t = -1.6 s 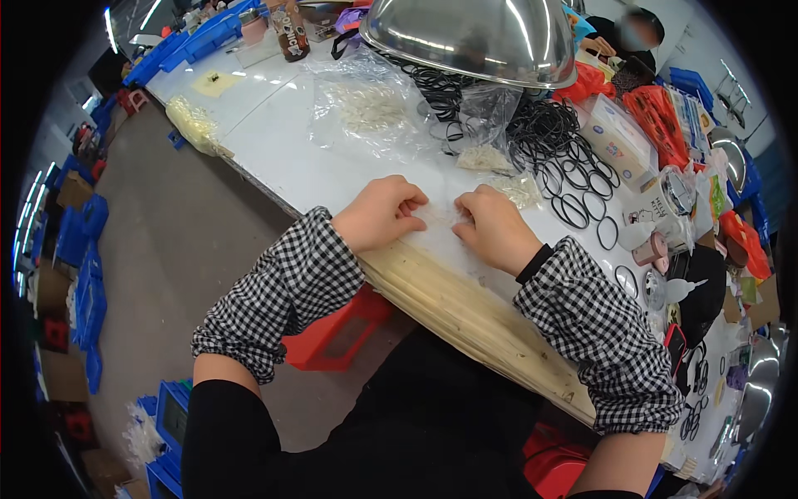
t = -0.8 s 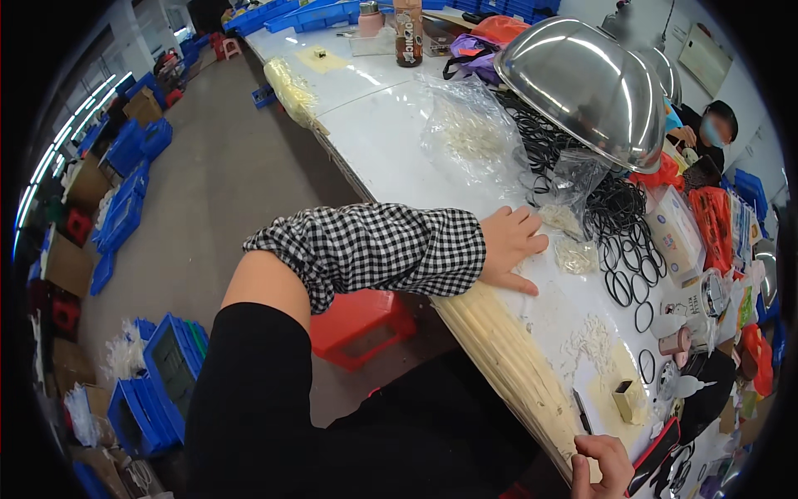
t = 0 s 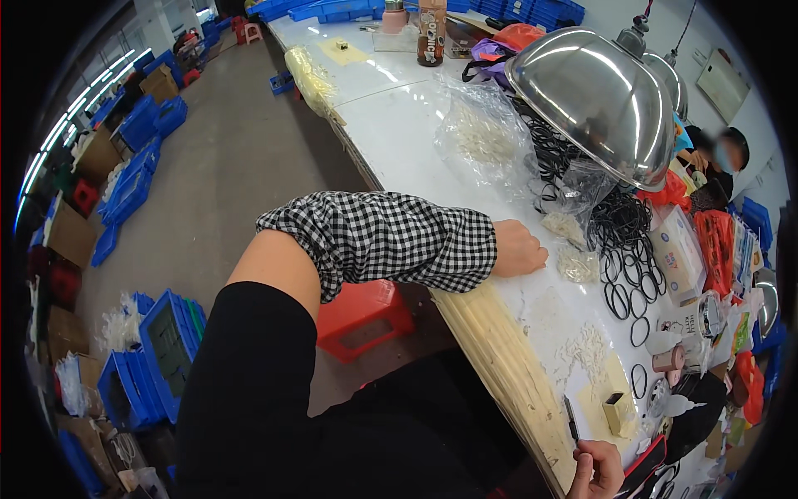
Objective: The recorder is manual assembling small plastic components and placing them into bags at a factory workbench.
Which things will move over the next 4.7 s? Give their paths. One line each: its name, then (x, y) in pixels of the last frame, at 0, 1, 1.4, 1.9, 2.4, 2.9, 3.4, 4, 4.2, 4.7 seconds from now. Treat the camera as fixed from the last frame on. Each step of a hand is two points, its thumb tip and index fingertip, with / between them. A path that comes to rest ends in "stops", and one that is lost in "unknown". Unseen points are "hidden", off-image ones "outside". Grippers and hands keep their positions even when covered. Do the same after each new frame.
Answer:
open clear zip bag of white parts: (575, 207) (575, 207) (574, 209) (575, 218) (569, 210) (559, 196) (558, 205) (561, 207) (571, 207) (586, 208)
handful of small white plastic parts: hidden (513, 210) (513, 207) (549, 227) (551, 206) hidden hidden hidden hidden hidden
left hand: (537, 270)/(527, 256) (519, 198)/(516, 201) (512, 193)/(517, 196) (550, 216)/(561, 219) (542, 197)/(550, 191) (537, 194)/(542, 187) (558, 164)/(558, 158) (547, 135)/(562, 167) (547, 151)/(564, 181) (506, 163)/(522, 169)
right hand: (588, 452)/(586, 446) (608, 208)/(610, 200) (588, 206)/(590, 203) (569, 237)/(567, 233) (565, 229)/(564, 227) (560, 213)/(561, 213) (567, 200)/(567, 203) (566, 200)/(564, 202) (573, 210)/(570, 213) (623, 208)/(612, 210)

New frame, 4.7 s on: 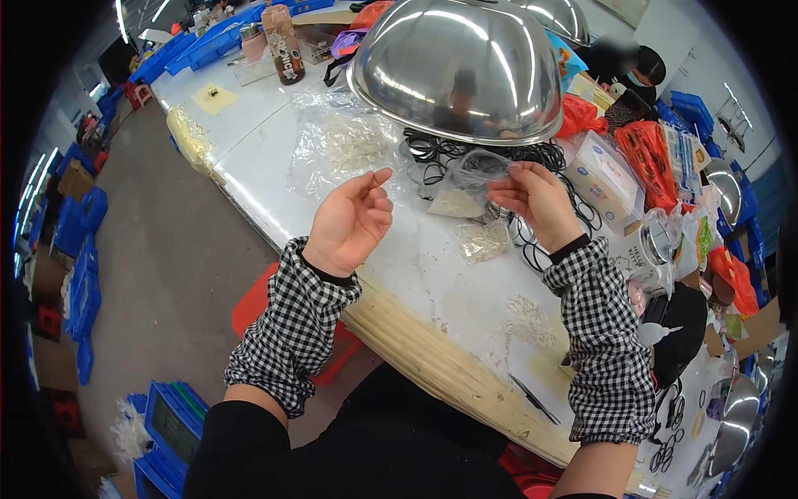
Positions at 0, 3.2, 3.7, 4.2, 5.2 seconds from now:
slim dark metal trimming knife: (534, 399) (534, 399) (534, 399) (530, 390) (552, 395)
left hand: (367, 174)/(384, 174) (198, 473)/(207, 468) (398, 258)/(401, 250) (470, 327)/(476, 317) (516, 325)/(525, 320)

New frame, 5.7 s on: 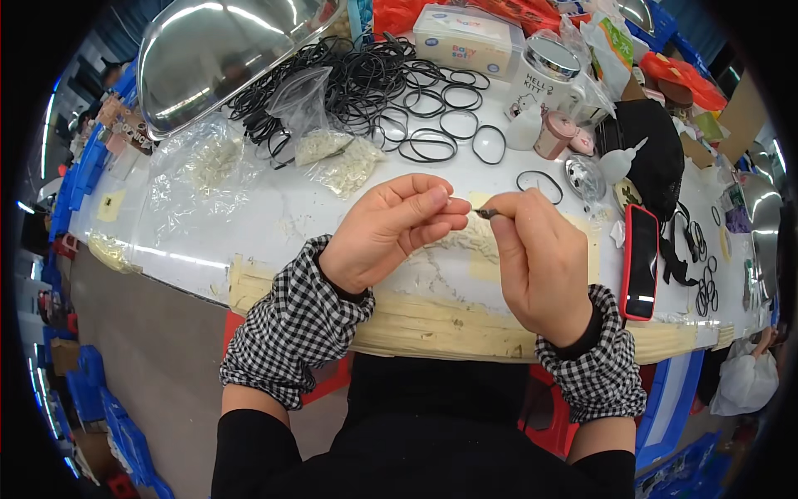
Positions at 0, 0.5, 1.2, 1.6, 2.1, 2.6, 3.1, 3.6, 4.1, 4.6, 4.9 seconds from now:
slim dark metal trimming knife: (491, 213) (491, 231) (490, 258) (488, 263) (484, 227) (477, 238) (476, 240) (479, 229) (445, 262) (444, 242) (443, 251)
small white plastic piece: (454, 200) (462, 225) (464, 222) (465, 226) (457, 228) (457, 237) (456, 240) (422, 198) hidden hidden hidden
left hand: (427, 186)/(447, 186) (442, 208)/(463, 213) (446, 213)/(466, 229) (447, 215)/(463, 228) (437, 206)/(452, 219) (446, 217)/(450, 230) (446, 219)/(451, 231) (410, 184)/(420, 193) (376, 171)/(391, 171) (408, 219)/(425, 227) (410, 227)/(432, 231)
right hand: (489, 222)/(496, 210) (468, 236)/(477, 225) (481, 236)/(477, 217) (476, 240)/(475, 219) (448, 245)/(488, 237) (444, 253)/(485, 243) (443, 254)/(481, 244) (446, 249)/(479, 241) (433, 263)/(435, 258) (450, 243)/(451, 230) (446, 244)/(443, 226)

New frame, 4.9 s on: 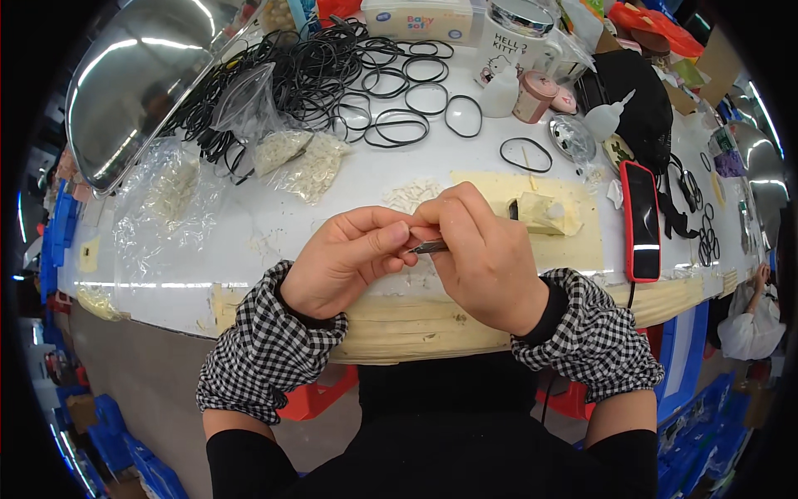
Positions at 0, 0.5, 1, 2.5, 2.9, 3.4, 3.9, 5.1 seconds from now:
slim dark metal trimming knife: (433, 247) (457, 227) (437, 228) (438, 243) (437, 236) (444, 255) (427, 264) (433, 244)
small white plastic piece: (411, 232) (417, 227) (413, 234) (414, 246) (370, 197) hidden hidden hidden
left hand: (392, 226)/(416, 225) (397, 225)/(415, 219) (393, 222)/(412, 230) (399, 236)/(413, 246) (354, 189)/(368, 197) (339, 182)/(356, 178) (359, 187)/(379, 191) (397, 236)/(408, 241)
right hand: (434, 238)/(428, 220) (426, 237)/(435, 222) (410, 255)/(442, 229) (409, 265)/(447, 247) (423, 253)/(426, 232) (444, 263)/(433, 248) (427, 269)/(422, 256) (410, 266)/(446, 249)

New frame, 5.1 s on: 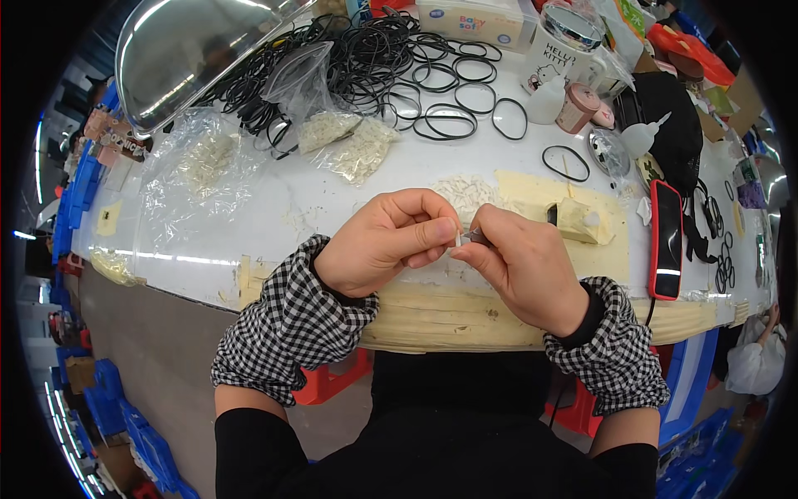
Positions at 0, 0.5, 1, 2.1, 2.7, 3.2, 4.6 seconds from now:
slim dark metal trimming knife: (478, 237) (471, 241) (475, 242) (461, 247) (483, 221) (474, 243) (474, 221)
small white plastic piece: hidden hidden hidden hidden (458, 224) (460, 244) hidden
left hand: (446, 224)/(455, 231) (447, 227)/(455, 234) (449, 226)/(456, 236) (417, 181)/(430, 181) (447, 213)/(457, 223) (450, 234)/(456, 243) (429, 190)/(439, 195)
right hand: (454, 256)/(488, 243) (452, 260)/(483, 249) (452, 259)/(484, 250) (467, 251)/(472, 237) (458, 245)/(482, 230) (453, 263)/(484, 249) (464, 232)/(474, 218)

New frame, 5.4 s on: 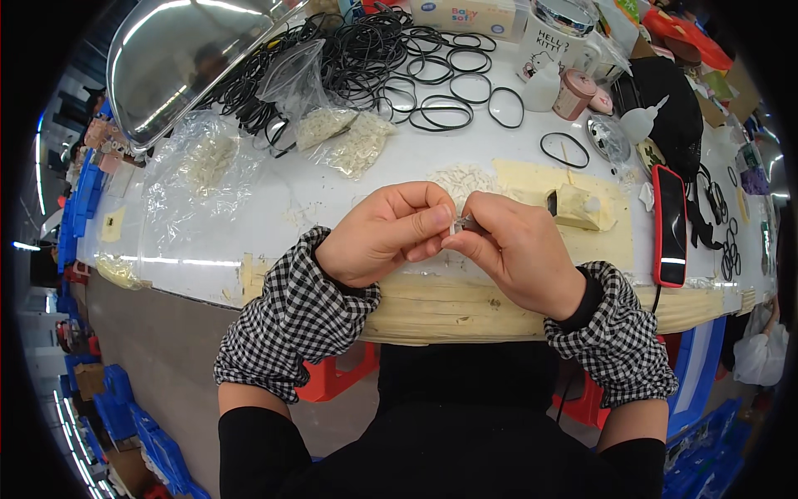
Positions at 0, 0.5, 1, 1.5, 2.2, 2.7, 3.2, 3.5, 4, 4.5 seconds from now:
slim dark metal trimming knife: (468, 225) (465, 231) (447, 232) (466, 202) (489, 217) (497, 226) (497, 234) (476, 209) (464, 223) (462, 227)
small white plastic piece: hidden hidden hidden (444, 201) (443, 187) (446, 203) (448, 210) (443, 206) (448, 225) (449, 229)
left hand: (442, 209)/(448, 227) (443, 211)/(448, 229) (386, 159)/(402, 158) (424, 180)/(441, 197) (428, 183)/(445, 196) (433, 187)/(445, 202) (435, 189)/(449, 212) (430, 185)/(441, 211) (443, 200)/(446, 221) (444, 204)/(448, 224)
right hand: (447, 246)/(479, 232) (447, 252)/(474, 239) (444, 243)/(457, 229) (460, 214)/(467, 198) (472, 213)/(458, 188) (470, 219)/(464, 203) (462, 221)/(466, 211) (444, 233)/(466, 217) (446, 241)/(475, 232) (446, 246)/(474, 239)

